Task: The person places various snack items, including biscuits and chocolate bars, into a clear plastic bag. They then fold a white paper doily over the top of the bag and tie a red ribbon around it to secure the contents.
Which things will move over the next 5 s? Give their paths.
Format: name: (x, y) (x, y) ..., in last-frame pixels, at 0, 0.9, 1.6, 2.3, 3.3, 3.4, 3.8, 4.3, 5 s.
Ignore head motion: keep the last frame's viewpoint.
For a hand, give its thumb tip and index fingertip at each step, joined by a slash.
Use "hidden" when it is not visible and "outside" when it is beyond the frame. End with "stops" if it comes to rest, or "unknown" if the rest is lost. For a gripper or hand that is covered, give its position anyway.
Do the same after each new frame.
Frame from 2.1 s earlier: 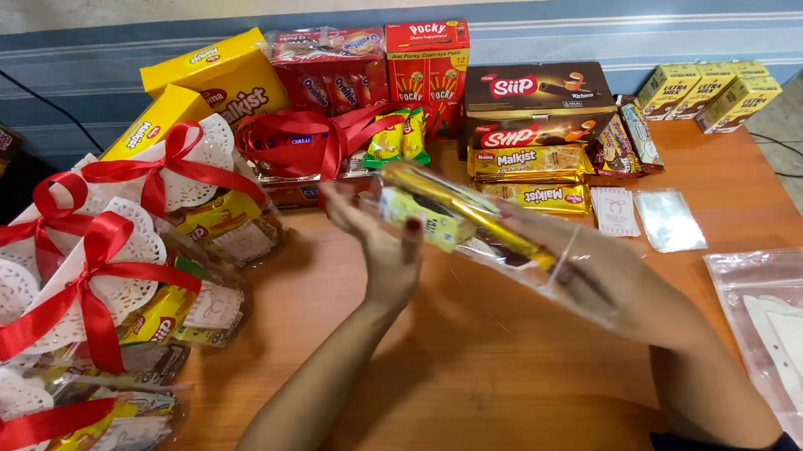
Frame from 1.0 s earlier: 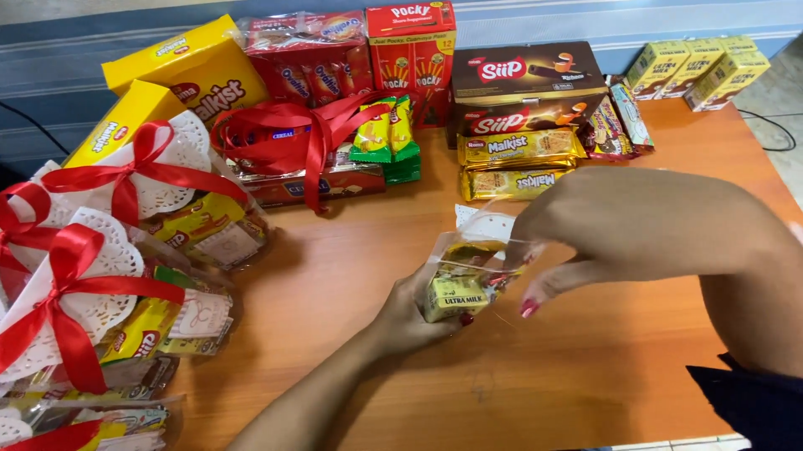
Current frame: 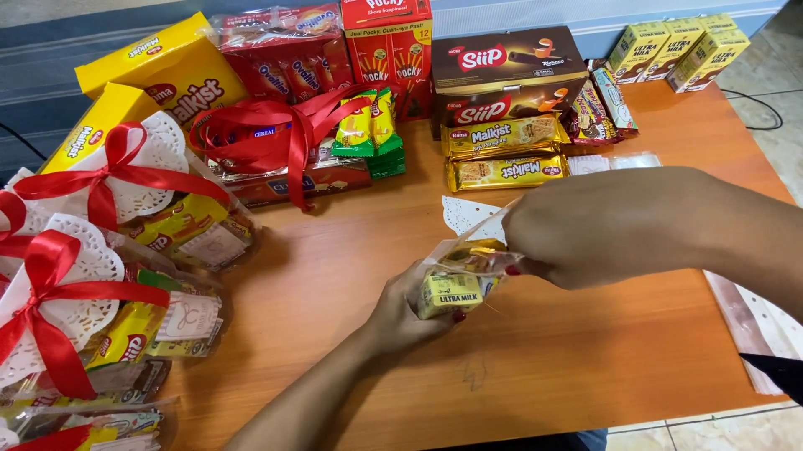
clear plastic bag of snacks: (462, 269) (448, 257) (441, 258) (434, 236) (443, 229) (424, 234) (400, 243) stops
yellow and green Siip snack packet: (355, 124) (355, 124) (355, 124) (355, 124) (355, 124) (355, 124) (355, 124) (346, 122) (358, 101)
left hand: (463, 318)/(467, 268) (453, 295)/(436, 243) (454, 293)/(437, 242) (444, 283)/(436, 249) (452, 279)/(441, 244) (436, 285)/(428, 252) (425, 301)/(418, 260) (412, 296)/(410, 260) (407, 293)/(407, 262)
right hand: (530, 256)/(565, 247) (475, 275)/(501, 253) (479, 267)/(518, 250) (512, 207)/(526, 165) (502, 187)/(515, 157) (524, 143)/(526, 133) (424, 152)/(420, 128) (353, 167)/(340, 121) (395, 72)/(380, 76)

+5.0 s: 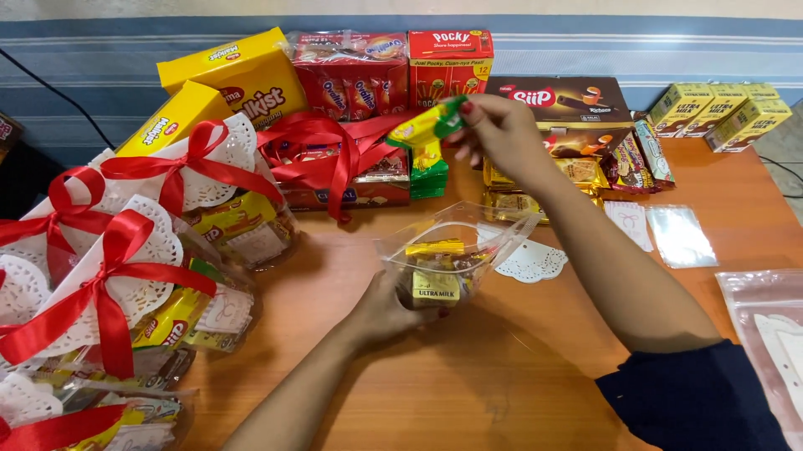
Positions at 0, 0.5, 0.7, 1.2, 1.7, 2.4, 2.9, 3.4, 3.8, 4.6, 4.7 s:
clear plastic bag of snacks: (442, 261) (445, 261) (455, 262) (472, 264) (469, 269) (474, 271) (472, 279) (467, 272) (467, 267) (468, 275) (466, 277)
yellow and green Siip snack packet: (428, 124) (528, 161) (604, 145) (547, 166) (511, 197) (520, 246) (513, 266) (479, 262) (478, 266) (468, 284) (464, 292)
left hand: (445, 313)/(446, 281) (456, 321)/(446, 280) (452, 322)/(454, 278) (453, 327)/(454, 288) (449, 326)/(450, 291) (452, 328)/(453, 293) stops
right hand: (463, 101)/(445, 103) (569, 173)/(562, 159) (608, 189)/(624, 141) (581, 194)/(595, 151) (531, 205)/(532, 181) (521, 222)/(507, 228) (502, 282)/(484, 262) (510, 272)/(489, 245) (513, 275)/(500, 257) (514, 281)/(473, 271) (505, 297)/(469, 293)

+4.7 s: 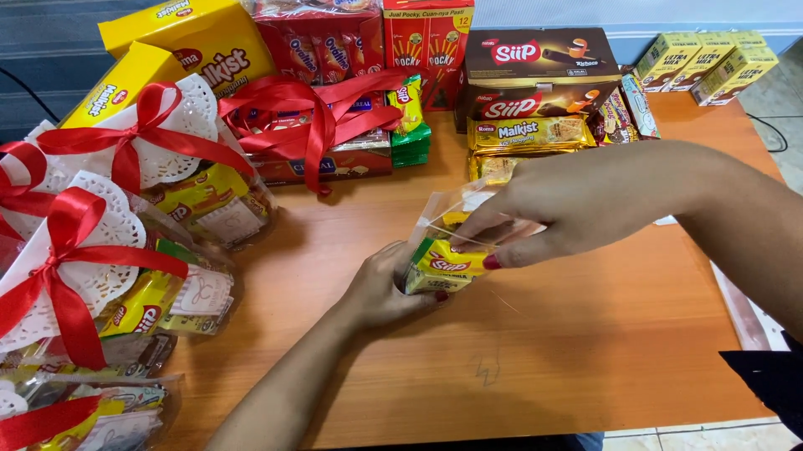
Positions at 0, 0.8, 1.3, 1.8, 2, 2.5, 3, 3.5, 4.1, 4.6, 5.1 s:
clear plastic bag of snacks: (452, 244) (452, 242) (446, 237) (396, 198) (391, 197) (385, 178) stops
yellow and green Siip snack packet: (449, 258) (446, 263) (446, 254) (407, 217) (404, 217) (401, 197) stops
left hand: (444, 297)/(439, 259) (442, 296)/(436, 260) (453, 277)/(458, 251) (425, 247)/(401, 249) (434, 251)/(379, 220) (517, 277)/(519, 263) (622, 181)/(621, 151) (629, 189)/(611, 157) (617, 181)/(614, 148) stops
right hand: (492, 262)/(455, 260) (489, 279)/(467, 265) (570, 205)/(571, 183) (687, 190)/(697, 179) (689, 187)/(716, 178) (649, 183)/(684, 185) (663, 201)/(693, 193) (683, 199)/(681, 195) (681, 199)/(683, 195) stops

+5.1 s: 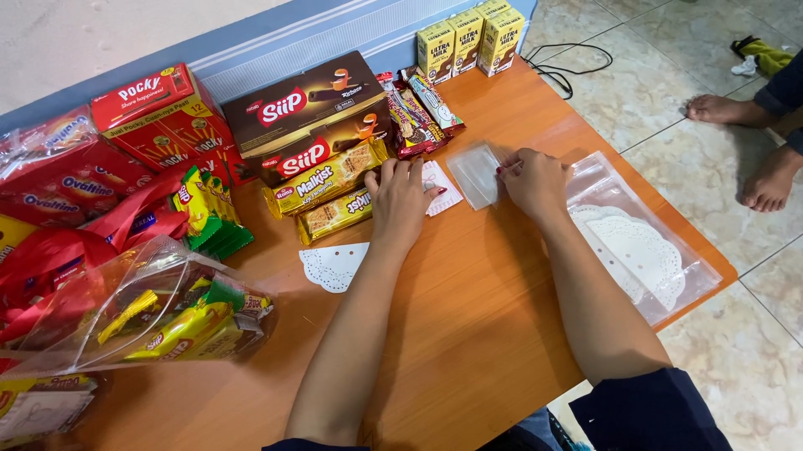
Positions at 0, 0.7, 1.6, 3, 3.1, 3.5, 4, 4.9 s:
small pink card with bow print: (440, 187) (441, 188) (409, 192) (397, 223) (398, 223) (442, 176) (424, 206) (404, 219)
small clear plastic sleeve: (477, 174) (477, 174) (462, 179) hidden hidden hidden hidden (376, 237)
left hand: (439, 188)/(419, 162) (436, 180)/(428, 168) (401, 185)/(393, 186) (372, 221)/(373, 210) (379, 221)/(381, 211) (379, 222)/(383, 216) (391, 226)/(390, 222) (397, 229)/(396, 226)
right hand: (506, 175)/(508, 172) (507, 172)/(508, 170) (482, 159)/(468, 150) (402, 220)/(403, 222) (402, 218)/(404, 222) (443, 175)/(472, 160) (432, 206)/(462, 174) (429, 205)/(433, 184)

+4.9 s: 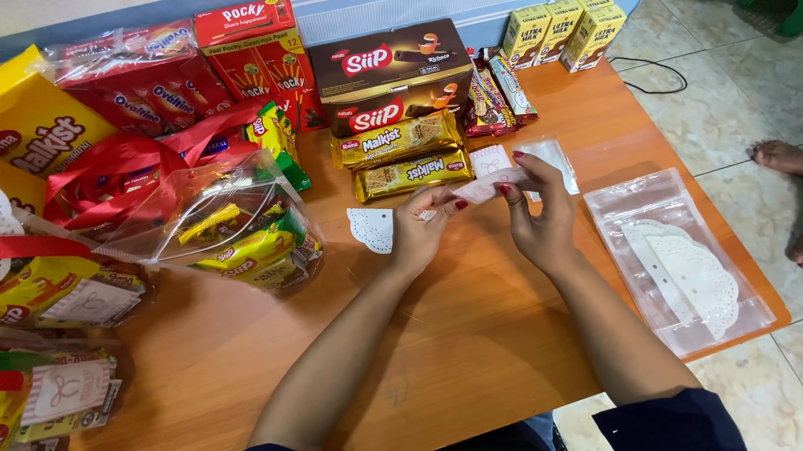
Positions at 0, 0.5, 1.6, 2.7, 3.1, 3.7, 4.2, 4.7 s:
clear plastic bag of snacks: (236, 231) (236, 231) (236, 231) (236, 231) (236, 231) (236, 231) (236, 231) (272, 235)
yellow and green Siip snack packet: (251, 248) (251, 248) (251, 248) (251, 248) (251, 248) (251, 248) (251, 248) (280, 253)
small pink card with bow print: (487, 187) (476, 192) (462, 204) (457, 208) (460, 206) (437, 203) (409, 226) (327, 247)
small clear plastic sleeve: (474, 192) (466, 195) (459, 204) (454, 208) (457, 206) (437, 203) (409, 226) (327, 247)
left hand: (463, 200)/(462, 198) (465, 202)/(464, 195) (465, 203)/(466, 197) (461, 201)/(462, 195) (460, 201)/(458, 188) (444, 216)/(418, 185) (317, 281)/(209, 304) (326, 293)/(203, 287)
right hand: (507, 181)/(520, 159) (495, 185)/(500, 175) (477, 197)/(474, 195) (469, 202)/(469, 203) (469, 202)/(472, 194) (466, 198)/(457, 195) (424, 230)/(414, 223) (343, 244)/(330, 244)

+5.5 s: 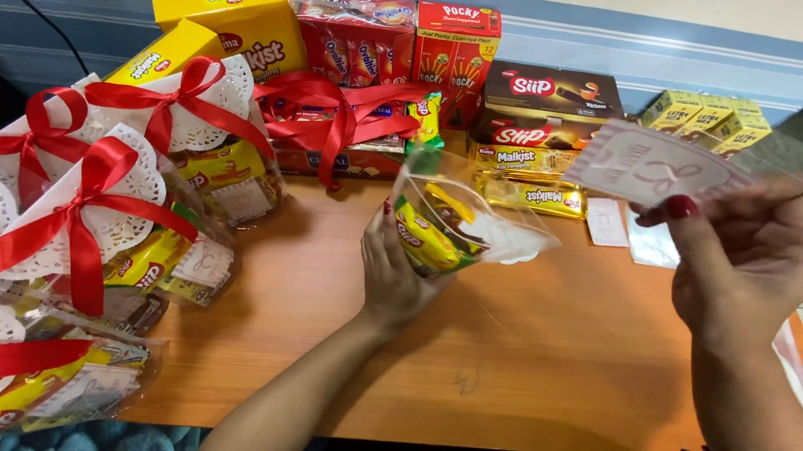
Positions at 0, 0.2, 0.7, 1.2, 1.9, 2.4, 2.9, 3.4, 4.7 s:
clear plastic bag of snacks: (454, 223) (464, 228) (472, 237) (469, 238) (467, 244) (467, 246) (468, 250) (469, 255) (475, 258)
yellow and green Siip snack packet: (427, 238) (436, 244) (440, 246) (438, 244) (440, 242) (442, 244) (446, 249) (449, 251) (454, 254)
small pink card with bow print: (655, 172) (578, 196) (511, 250) (494, 253) (470, 269) (462, 272) (464, 276) (462, 279) (460, 282)
small clear plastic sleeve: (660, 173) (581, 196) (515, 251) (498, 253) (474, 269) (466, 272) (468, 276) (464, 279) (462, 282)
left hand: (463, 261)/(389, 212) (464, 264)/(403, 220) (463, 260)/(420, 228) (447, 252)/(422, 228) (451, 255)/(429, 231) (440, 254)/(433, 233) (434, 255)/(437, 239) (435, 255)/(441, 239) (441, 257)/(446, 241)
right hand: (683, 205)/(742, 199) (622, 225)/(633, 194) (583, 242)/(551, 252) (523, 263)/(507, 276) (504, 283)/(460, 268) (502, 286)/(469, 267) (509, 295)/(479, 290) (514, 304)/(485, 282) (515, 309)/(478, 286)

